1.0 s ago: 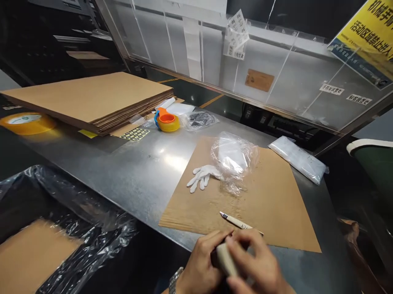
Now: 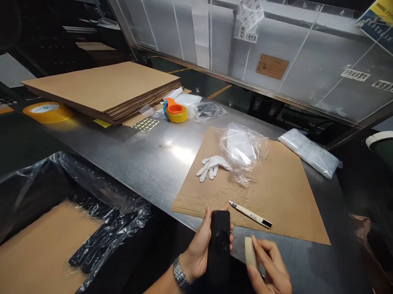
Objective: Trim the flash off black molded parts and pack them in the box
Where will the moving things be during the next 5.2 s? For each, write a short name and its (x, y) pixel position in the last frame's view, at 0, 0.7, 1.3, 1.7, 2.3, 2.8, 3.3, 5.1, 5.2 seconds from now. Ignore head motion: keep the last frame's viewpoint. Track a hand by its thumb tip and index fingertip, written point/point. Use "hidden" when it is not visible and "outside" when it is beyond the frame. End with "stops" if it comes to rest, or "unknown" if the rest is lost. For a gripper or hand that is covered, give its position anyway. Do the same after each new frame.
black molded plastic shell: (220, 243) (220, 266) (214, 260) (213, 244) (224, 240) (226, 253) (225, 260) (197, 228) (197, 228)
beige wedge-shaped block: (250, 253) (229, 243) (219, 288) (228, 280) (281, 209) stops
left hand: (216, 209)/(231, 208) (230, 225)/(235, 231) (216, 216)/(227, 220) (214, 214)/(223, 215) (227, 232)/(228, 219) (228, 250)/(232, 230) (223, 265)/(224, 238) (187, 212)/(207, 217) (187, 212)/(206, 217)
right hand: (245, 266)/(245, 239) (235, 249)/(231, 224) outside/(215, 268) (235, 277)/(232, 267) (254, 228)/(253, 210) (232, 256)/(229, 237) (232, 266)/(228, 254) unknown

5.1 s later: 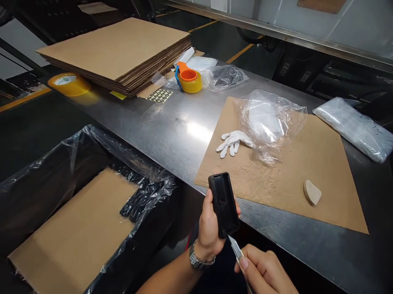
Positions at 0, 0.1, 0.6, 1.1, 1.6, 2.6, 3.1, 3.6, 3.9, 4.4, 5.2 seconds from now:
black molded plastic shell: (224, 204) (224, 204) (222, 204) (222, 204) (223, 204) (215, 204) (211, 205) (216, 206) (222, 206) stops
utility knife: hidden hidden hidden (237, 262) (238, 262) hidden hidden (239, 246) (257, 243) (249, 248) (255, 252)
left hand: (213, 187)/(233, 194) (212, 187)/(233, 194) (211, 189)/(233, 195) (211, 189)/(231, 194) (211, 190)/(230, 191) (201, 194)/(221, 191) (195, 199)/(196, 180) (203, 194)/(225, 196) (212, 191)/(230, 196) stops

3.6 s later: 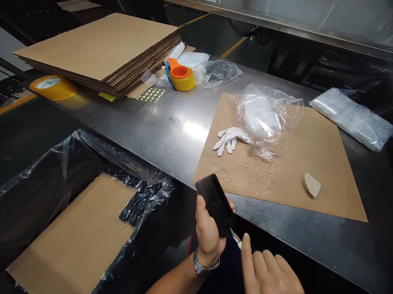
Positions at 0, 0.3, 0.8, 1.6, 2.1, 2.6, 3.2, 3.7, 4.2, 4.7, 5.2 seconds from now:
black molded plastic shell: (216, 205) (221, 205) (222, 207) (223, 207) (225, 207) (224, 209) (226, 208) (228, 208) (228, 209) (226, 206) (229, 210)
utility knife: (240, 245) (259, 240) (251, 246) (257, 249) (259, 249) (255, 250) (260, 249) (257, 245) (254, 243) (265, 256) (290, 188)
left hand: (201, 194)/(224, 194) (211, 190)/(229, 194) (211, 190)/(231, 196) (211, 191)/(231, 194) (213, 190)/(230, 190) (211, 194)/(226, 180) (214, 192)/(232, 190) (218, 189)/(239, 201) (216, 193)/(224, 180) (214, 189)/(236, 195) (220, 190)/(241, 201)
right hand: (250, 253)/(243, 238) (261, 246)/(255, 239) (261, 251)/(252, 231) (263, 252)/(252, 232) (268, 252)/(253, 232) (263, 254)/(252, 234) (268, 252)/(254, 232) (271, 252)/(260, 241) (257, 248)/(260, 263) (259, 233)/(249, 247) (273, 201)/(268, 191)

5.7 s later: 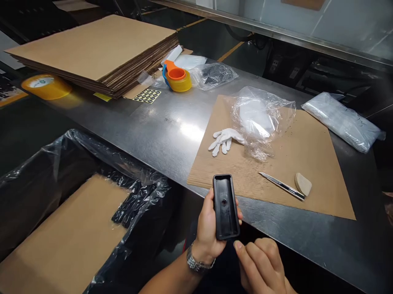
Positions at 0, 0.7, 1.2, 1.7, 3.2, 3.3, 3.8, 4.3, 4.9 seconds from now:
black molded plastic shell: (226, 207) (226, 209) (227, 213) (227, 217) (230, 217) (231, 217) (233, 222) (234, 225) (241, 234)
left hand: (216, 190)/(237, 200) (218, 192)/(234, 199) (217, 192)/(239, 208) (217, 194)/(237, 204) (228, 196)/(243, 212) (228, 197)/(244, 212) (231, 200)/(240, 213) (234, 203)/(240, 216) (236, 206)/(256, 234)
right hand: (242, 249)/(235, 247) (242, 249)/(234, 248) (236, 241)/(240, 218) (237, 249)/(238, 222) (247, 241)/(247, 246) (246, 238)/(245, 242) (229, 239)/(231, 226) (224, 240)/(232, 238) (252, 196)/(242, 196)

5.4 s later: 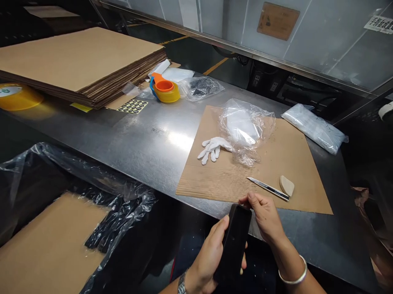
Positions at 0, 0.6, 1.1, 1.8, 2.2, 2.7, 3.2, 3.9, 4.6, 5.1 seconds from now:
black molded plastic shell: (234, 242) (228, 232) (222, 221) (235, 181) (234, 171) (232, 176) stops
small clear plastic bag: hidden hidden hidden hidden (243, 136) (248, 135) (243, 158) (241, 178) (238, 176) (232, 175)
left hand: (228, 213)/(242, 228) (222, 209)/(235, 216) (217, 201)/(235, 217) (233, 173)/(231, 165) (232, 177)/(227, 163) (239, 136)/(238, 124) (241, 145)/(242, 148) (228, 167)/(231, 149) (217, 171)/(216, 156) (226, 180)/(224, 184)
right hand: (246, 197)/(236, 204) (233, 224)/(238, 197) (237, 233)/(235, 202) (256, 145)/(253, 144) (243, 136)/(244, 133) (257, 128)/(253, 136) (271, 145)/(254, 153) (256, 172)/(249, 173) (250, 179)/(252, 186) (242, 176)/(248, 184)

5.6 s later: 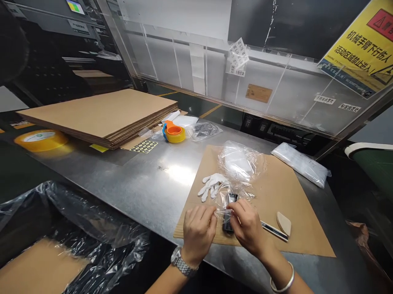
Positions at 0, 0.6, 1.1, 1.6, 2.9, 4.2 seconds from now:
black molded plastic shell: (229, 214) (232, 217) (227, 239) (228, 231) outside hidden
small clear plastic bag: (221, 203) (206, 208) (214, 212) (225, 222) outside hidden
left hand: (212, 213)/(218, 212) (207, 215)/(209, 219) (210, 221)/(216, 217) (220, 238)/(226, 232) unknown
right hand: (233, 215)/(225, 213) (239, 222)/(238, 228) (234, 238)/(236, 256) (238, 234)/(235, 227) outside unknown

